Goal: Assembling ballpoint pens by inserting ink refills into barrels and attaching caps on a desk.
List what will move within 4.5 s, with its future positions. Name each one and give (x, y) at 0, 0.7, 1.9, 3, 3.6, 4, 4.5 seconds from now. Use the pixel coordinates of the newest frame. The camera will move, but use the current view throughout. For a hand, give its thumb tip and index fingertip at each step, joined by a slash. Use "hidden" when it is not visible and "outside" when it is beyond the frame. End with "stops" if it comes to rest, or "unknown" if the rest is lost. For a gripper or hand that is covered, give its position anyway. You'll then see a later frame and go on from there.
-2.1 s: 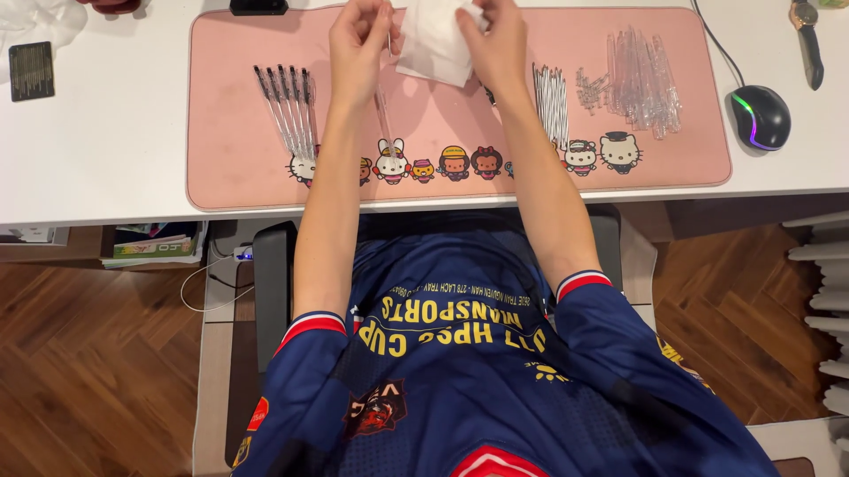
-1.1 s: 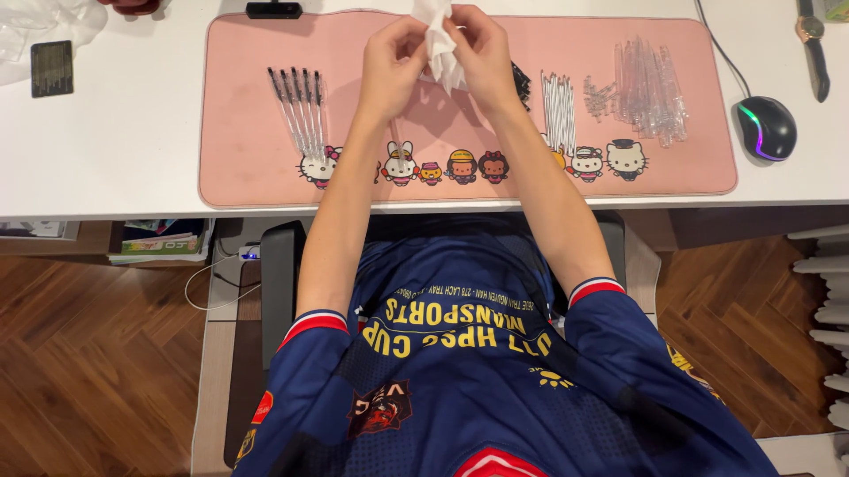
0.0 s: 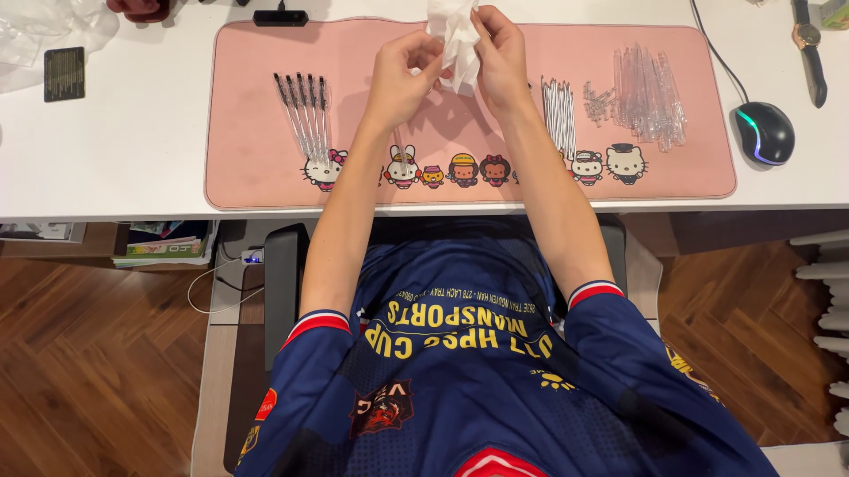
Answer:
white tissue: (456, 46) (449, 51) (438, 84) (445, 49) (457, 45) stops
thin white ink refill: hidden hidden (420, 40) (407, 52) (421, 35) (445, 30) (442, 74)
left hand: (446, 59)/(448, 59) (441, 65)/(446, 54) (404, 17)/(412, 19) (405, 18)/(410, 23) (420, 27)/(426, 39) (443, 43)/(444, 48) (453, 57)/(452, 59)
right hand: (469, 15)/(463, 27) (458, 21)/(452, 34) (432, 63)/(434, 80) (472, 15)/(469, 24) (486, 6)/outside (456, 29)/(447, 17) (465, 20)/(455, 24)

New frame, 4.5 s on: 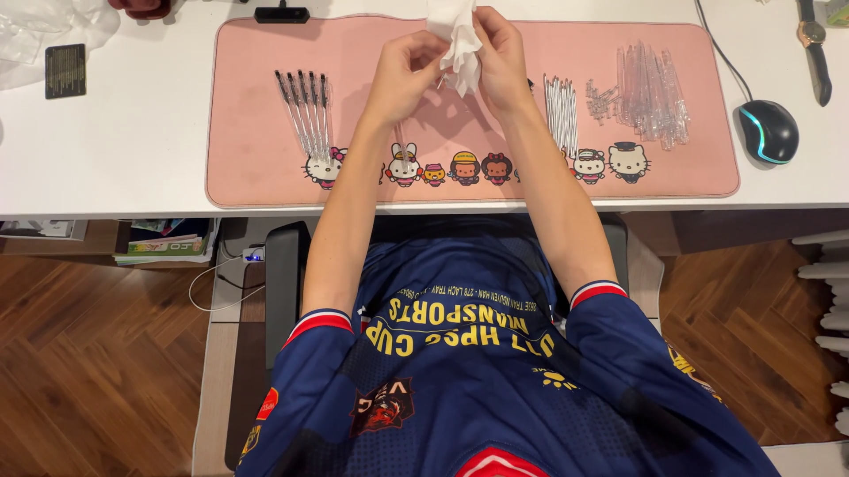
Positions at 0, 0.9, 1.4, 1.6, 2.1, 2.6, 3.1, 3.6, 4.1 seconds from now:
white tissue: (459, 46) (448, 58) (443, 58) (436, 78) (436, 81) (439, 73) (458, 38) (438, 38) (430, 54)
thin white ink refill: (444, 72) hidden hidden (431, 20) (422, 28) (373, 23) (384, 27) (393, 32) (397, 37)
left hand: (455, 55)/(455, 57) (440, 49)/(444, 46) (407, 17)/(415, 13) (431, 27)/(436, 30) (414, 21)/(420, 28) (337, 6)/(346, 14) (350, 8)/(357, 8) (360, 5)/(368, 9) (368, 6)/(375, 8)
right hand: (468, 17)/(457, 22) (449, 29)/(439, 31) (451, 32)/(438, 35) (436, 51)/(432, 64) (434, 55)/(435, 74) (441, 51)/(442, 64) (477, 3)/outside (451, 23)/outside (433, 26)/(431, 26)

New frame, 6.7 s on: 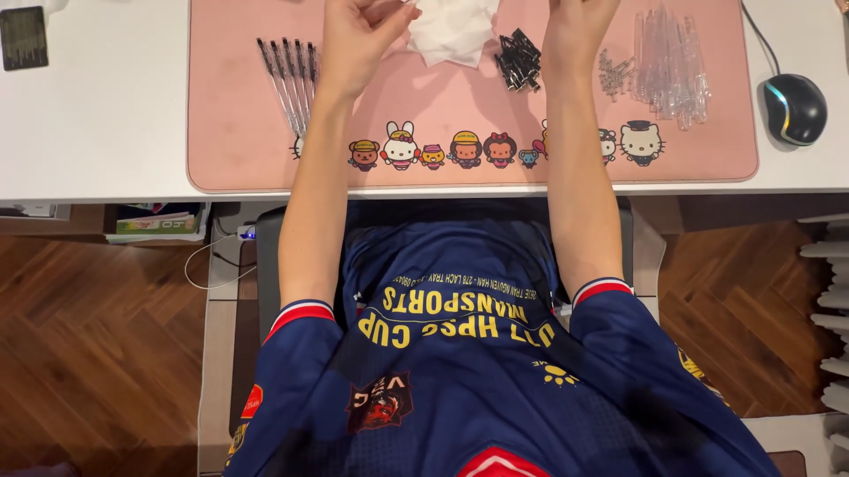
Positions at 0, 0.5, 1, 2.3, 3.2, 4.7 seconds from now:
thin white ink refill: hidden hidden outside (461, 26) hidden (389, 82)
clear pen barrel: hidden (417, 9) (421, 3) (458, 30) (402, 44) (389, 85)
left hand: (415, 7)/outside (422, 19)/(427, 1) (425, 11)/outside (452, 53)/(447, 46) (429, 18)/(430, 22) (395, 66)/(378, 66)

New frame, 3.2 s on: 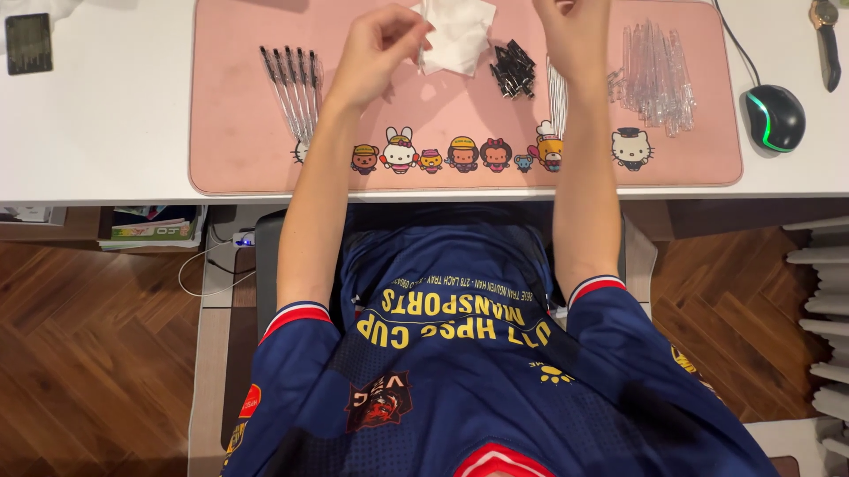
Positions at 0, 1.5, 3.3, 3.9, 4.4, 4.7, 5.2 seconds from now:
white tissue: (454, 34) (454, 34) (445, 27) (448, 15) (455, 16) (445, 37) (441, 37)
thin white ink refill: hidden (390, 89) (388, 106) stops
clear pen barrel: (402, 53) (390, 92) (388, 109) stops
pen cap with black clip: hidden hidden outside outside outside (442, 26) (436, 20)
left hand: (428, 28)/(429, 32) (395, 74)/(379, 74) outside outside outside (432, 7)/(427, 15) (439, 13)/(436, 20)
right hand: outside (530, 2)/(558, 39) outside outside outside (453, 17)/(457, 2) (439, 20)/(439, 20)

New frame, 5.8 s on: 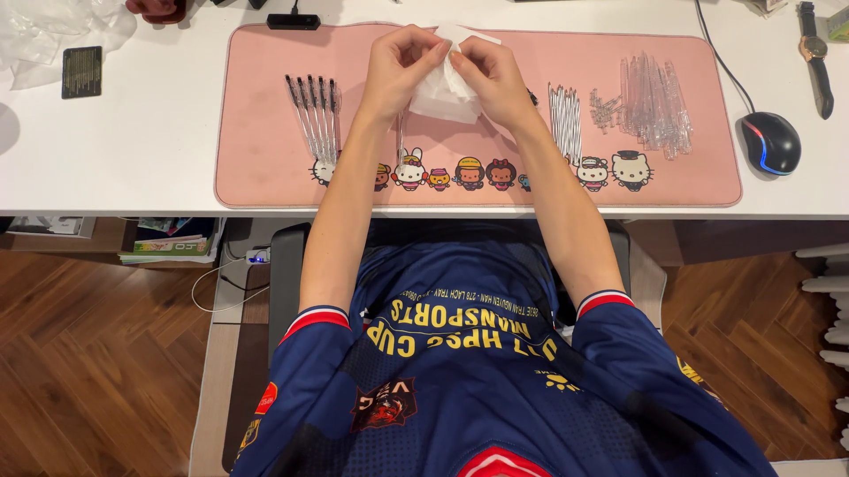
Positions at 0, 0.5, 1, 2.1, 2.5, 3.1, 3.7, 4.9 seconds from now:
white tissue: (447, 80) (448, 78) (447, 77) (467, 46) (467, 51) (456, 63) (468, 50) (467, 48)
pen cap with black clip: (444, 49) (442, 44) (441, 46) (426, 34) (432, 43) (444, 41) (456, 39) (457, 48)
left hand: (449, 46)/(446, 52) (439, 39)/(437, 43) (440, 41)/(437, 44) (411, 16)/(413, 26) (453, 45)/(440, 47) (460, 55)/(435, 44) (447, 47)/(443, 42) (455, 54)/(449, 60)
right hand: (451, 53)/(453, 71) (449, 53)/(451, 66) (450, 54)/(450, 68) (503, 13)/(489, 25) (492, 19)/(484, 39) (458, 43)/(453, 45) (478, 27)/(467, 32) (475, 28)/(470, 39)

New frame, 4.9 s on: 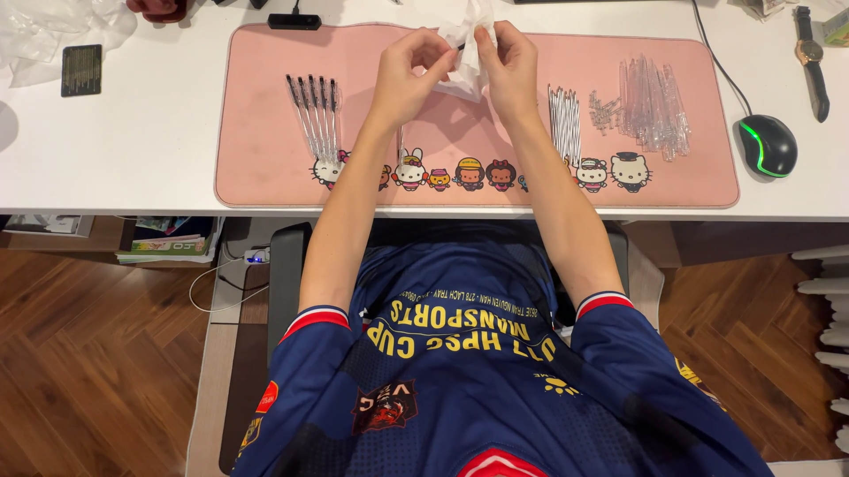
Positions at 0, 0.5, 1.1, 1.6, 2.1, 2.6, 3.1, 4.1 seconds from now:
pen cap with black clip: (459, 48) (459, 47) (462, 45) (467, 37) (460, 51) hidden hidden (460, 29)
left hand: (457, 53)/(451, 60) (456, 52)/(451, 58) (456, 54)/(449, 60) (453, 50)/(450, 61) (460, 56)/(464, 78) (458, 58)/(460, 77) (457, 54)/(459, 78) (456, 50)/(446, 62)
right hand: (477, 28)/(471, 39) (477, 28)/(477, 44) (485, 25)/(487, 52) (504, 16)/(489, 26) (475, 31)/(474, 50) (465, 36)/(465, 52) (468, 35)/(465, 51) (505, 17)/(490, 25)

